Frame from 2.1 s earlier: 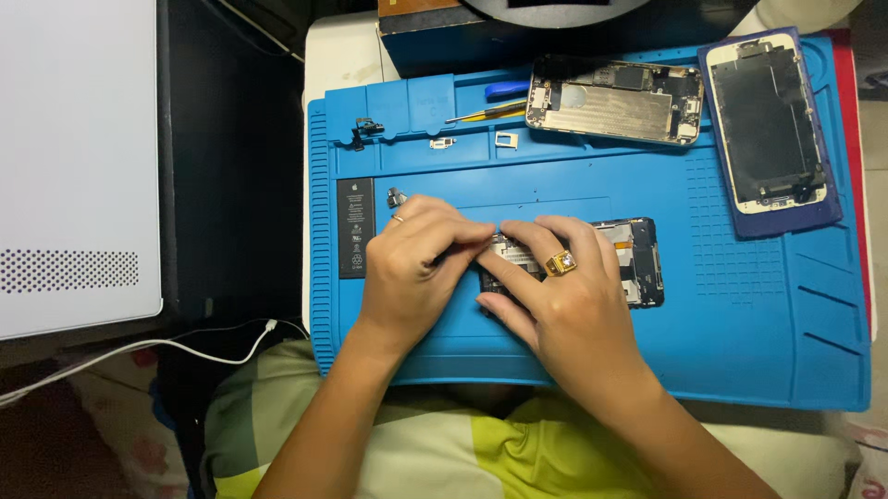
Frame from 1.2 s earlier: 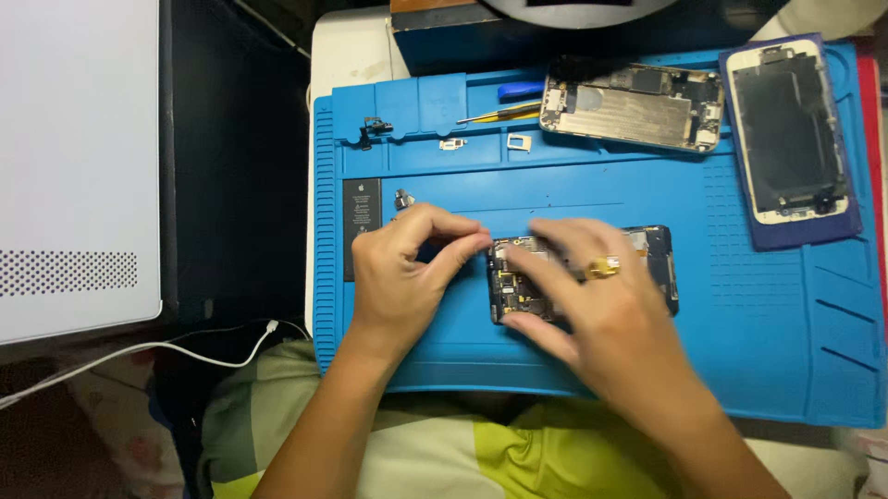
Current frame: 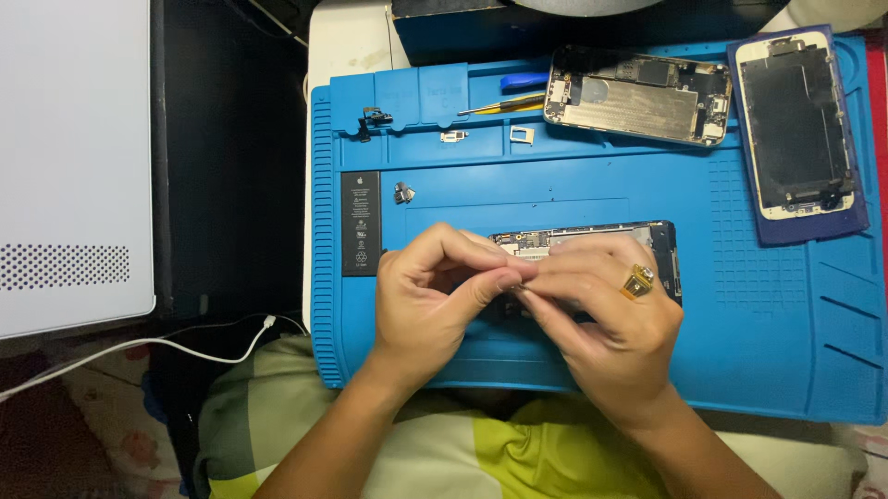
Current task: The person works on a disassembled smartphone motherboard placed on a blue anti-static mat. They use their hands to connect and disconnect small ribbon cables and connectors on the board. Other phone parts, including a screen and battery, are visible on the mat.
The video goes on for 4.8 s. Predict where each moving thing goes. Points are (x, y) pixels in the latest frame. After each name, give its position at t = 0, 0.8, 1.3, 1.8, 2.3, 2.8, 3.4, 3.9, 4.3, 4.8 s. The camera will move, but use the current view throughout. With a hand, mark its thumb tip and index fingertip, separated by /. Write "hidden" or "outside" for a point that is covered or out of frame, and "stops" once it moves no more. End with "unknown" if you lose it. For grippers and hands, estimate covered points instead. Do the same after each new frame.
tiny dark phone component with flex connector: (520, 283) (522, 283) (522, 284) (522, 283) (525, 283) (531, 288) (528, 289) (526, 282) (511, 288) (498, 312)
left hand: (518, 282)/(501, 275) (520, 283)/(505, 279) (520, 282)/(502, 278) (517, 280)/(502, 280) (517, 279)/(501, 281) (520, 289)/(515, 281) (516, 291)/(494, 279) (530, 303)/(516, 290) (509, 296)/(495, 287) (499, 326)/(485, 327)
right hand: (519, 285)/(527, 290) (518, 285)/(525, 293) (515, 285)/(522, 293) (517, 285)/(523, 290) (521, 283)/(528, 294) (533, 288)/(545, 306) (531, 291)/(537, 302) (525, 287)/(536, 296) (505, 298)/(528, 263) (521, 319)/(518, 274)

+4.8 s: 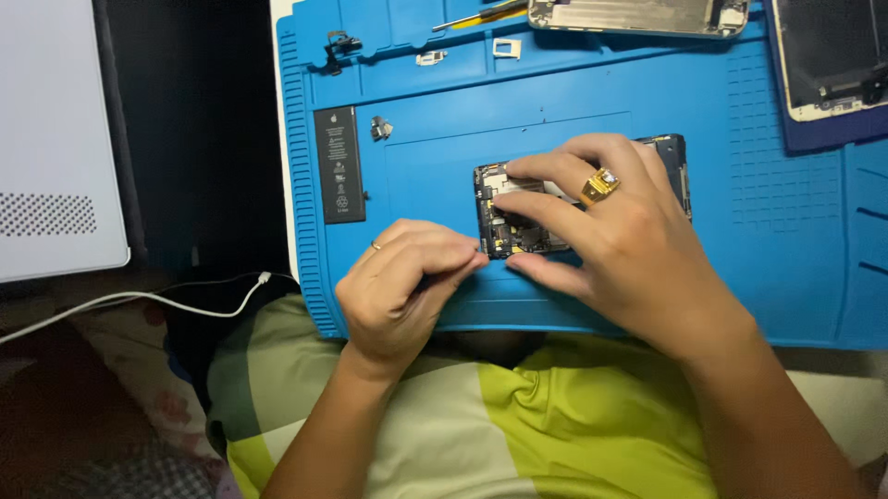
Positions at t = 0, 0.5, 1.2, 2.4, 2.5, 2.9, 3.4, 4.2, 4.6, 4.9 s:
tiny dark phone component with flex connector: (483, 247) (489, 247) (488, 246) (468, 233) (469, 232) (469, 233) (485, 245) stops
left hand: (484, 262)/(469, 263) (489, 262)/(477, 263) (489, 262)/(477, 264) (466, 237)/(457, 248) (466, 237)/(457, 247) (467, 237)/(458, 248) (485, 261)/(473, 260) stops

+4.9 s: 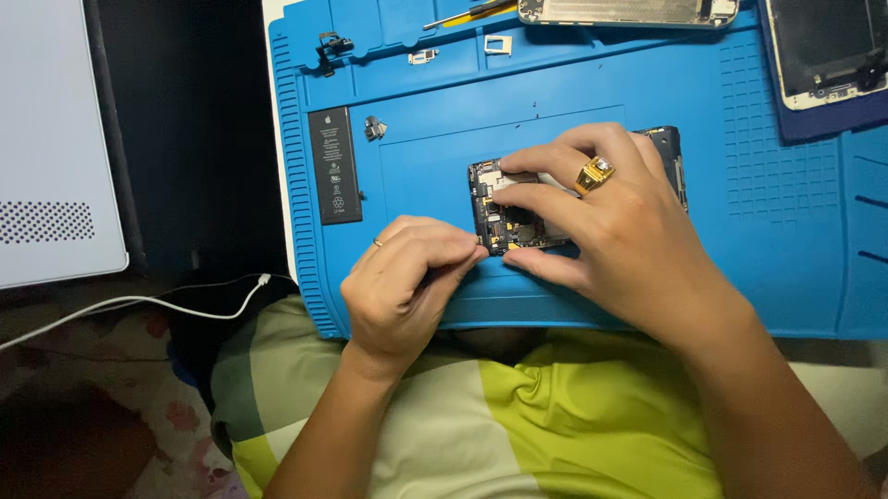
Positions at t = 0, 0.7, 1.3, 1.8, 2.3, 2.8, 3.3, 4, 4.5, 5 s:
tiny dark phone component with flex connector: (481, 241) (460, 228) (463, 226) (465, 233) (485, 243) (491, 246) (491, 247) (490, 247) (495, 248) (501, 249)
left hand: (482, 255)/(469, 257) (456, 230)/(443, 243) (459, 230)/(447, 243) (466, 237)/(454, 250) (485, 253)/(472, 257) (488, 253)/(475, 260) (487, 254)/(474, 258) (485, 253)/(475, 260) (486, 261)/(481, 262) (488, 271)/(494, 261)

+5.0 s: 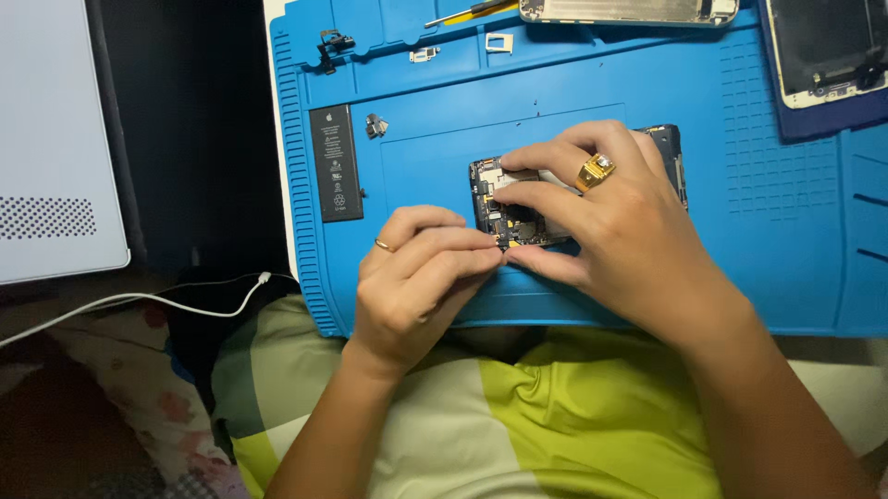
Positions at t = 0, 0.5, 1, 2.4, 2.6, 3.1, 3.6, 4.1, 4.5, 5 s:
tiny dark phone component with flex connector: (502, 247) (500, 246) (500, 245) (503, 244) (501, 244) (494, 240) (542, 93) (610, 55) (596, 100) (508, 175)
left hand: (488, 269)/(495, 258) (491, 258)/(488, 255) (482, 260)/(488, 256) (492, 271)/(494, 265) (485, 265)/(493, 262) (483, 255)/(487, 239) (538, 101)/(537, 88) (596, 63)/(609, 50) (583, 107)/(589, 93) (509, 188)/(489, 184)
right hand: (505, 247)/(506, 202) (505, 249)/(503, 202) (505, 252)/(507, 203) (504, 249)/(505, 204) (506, 250)/(507, 203) (544, 200)/(552, 180) (666, 114)/(650, 106) (682, 111)/(671, 103) (619, 141)/(628, 110) (522, 194)/(521, 177)

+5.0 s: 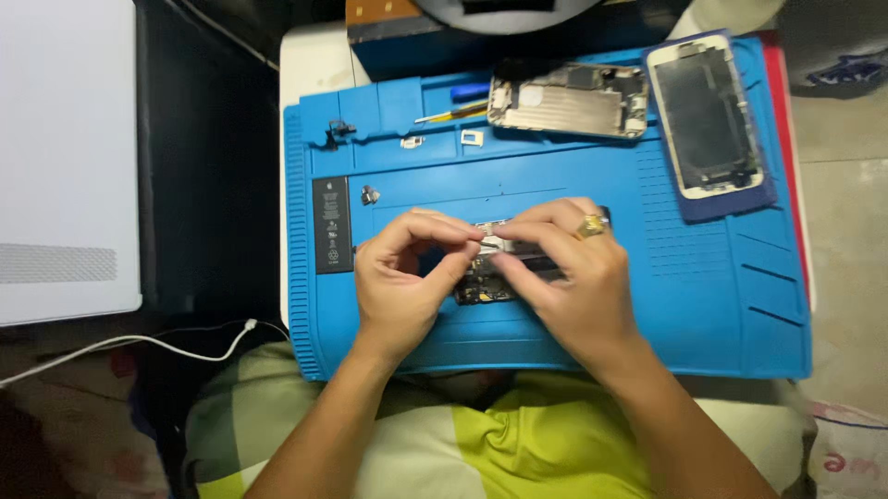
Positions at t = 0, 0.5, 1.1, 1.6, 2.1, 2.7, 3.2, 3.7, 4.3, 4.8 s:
tiny dark phone component with flex connector: (483, 240) (491, 244) (492, 246) (495, 246) (476, 238) (443, 228) (449, 227) stops
left hand: (483, 250)/(468, 247) (482, 247)/(470, 250) (484, 249)/(473, 249) (484, 248)/(479, 244) (471, 242)/(467, 233) (437, 221)/(438, 213) (441, 224)/(445, 216) (442, 226)/(454, 218) (443, 223)/(448, 210) (444, 223)/(451, 210)
right hand: (494, 255)/(493, 242) (499, 247)/(504, 250) (499, 247)/(506, 253) (500, 246)/(508, 252) (489, 257)/(499, 235) (465, 283)/(458, 247) stops

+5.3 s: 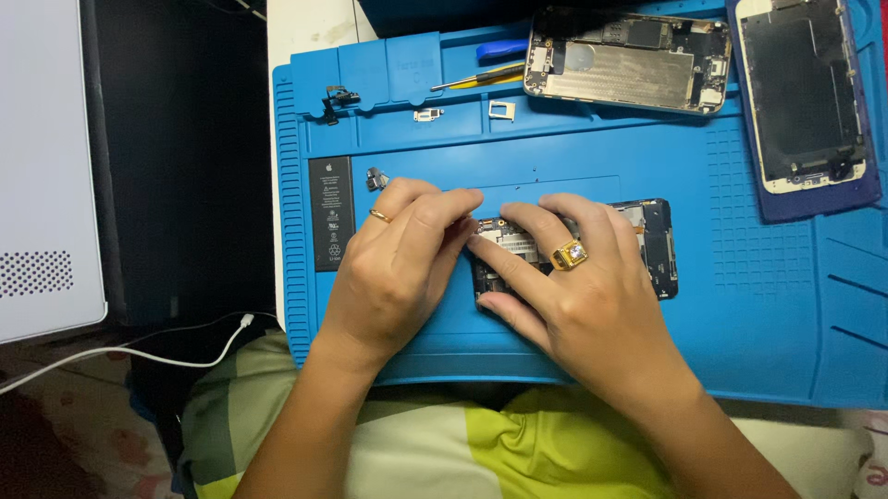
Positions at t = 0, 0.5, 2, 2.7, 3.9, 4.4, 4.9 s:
left hand: (465, 221)/(472, 203) (464, 219)/(474, 202) (484, 228)/(475, 233) (481, 227)/(480, 224) (479, 224)/(481, 221) (475, 223)/(481, 218) (471, 224)/(484, 220)

